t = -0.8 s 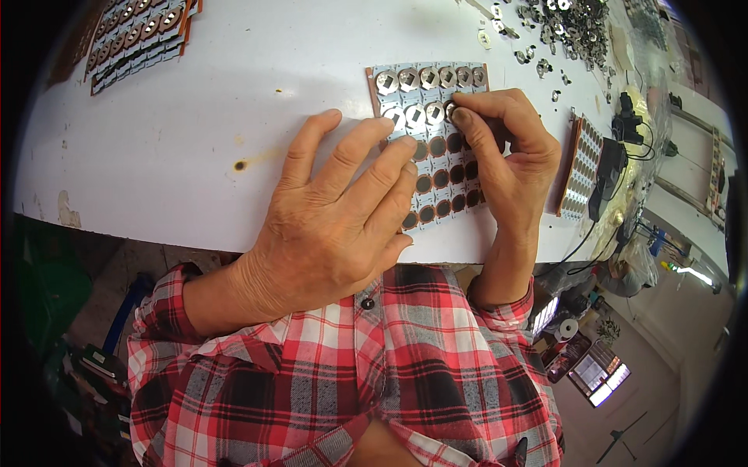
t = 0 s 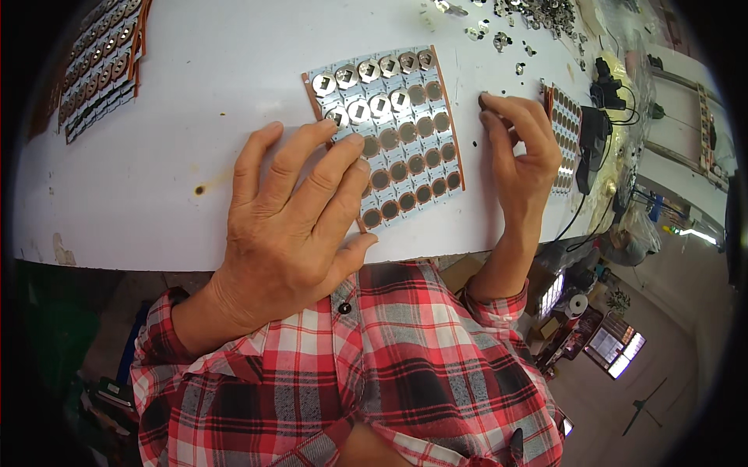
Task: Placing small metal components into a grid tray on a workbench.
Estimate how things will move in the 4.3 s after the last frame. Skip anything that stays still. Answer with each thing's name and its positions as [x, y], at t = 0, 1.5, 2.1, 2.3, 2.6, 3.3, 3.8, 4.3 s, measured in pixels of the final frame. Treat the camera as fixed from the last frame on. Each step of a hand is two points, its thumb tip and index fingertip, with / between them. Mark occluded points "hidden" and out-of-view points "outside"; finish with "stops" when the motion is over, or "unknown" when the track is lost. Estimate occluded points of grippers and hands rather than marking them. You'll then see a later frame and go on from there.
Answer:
round silver metal clip: [483, 102] [418, 93] stops
round silver metal clip: hidden hidden [500, 119] [472, 110] [472, 101] [439, 88] [442, 91] [432, 82]
right hand: [494, 116]/[491, 95] [437, 103]/[432, 79] [508, 114]/[509, 99] [480, 110]/[482, 91] [474, 106]/[481, 83] [454, 96]/[436, 62] [447, 95]/[453, 69] [448, 31]/[434, 10]

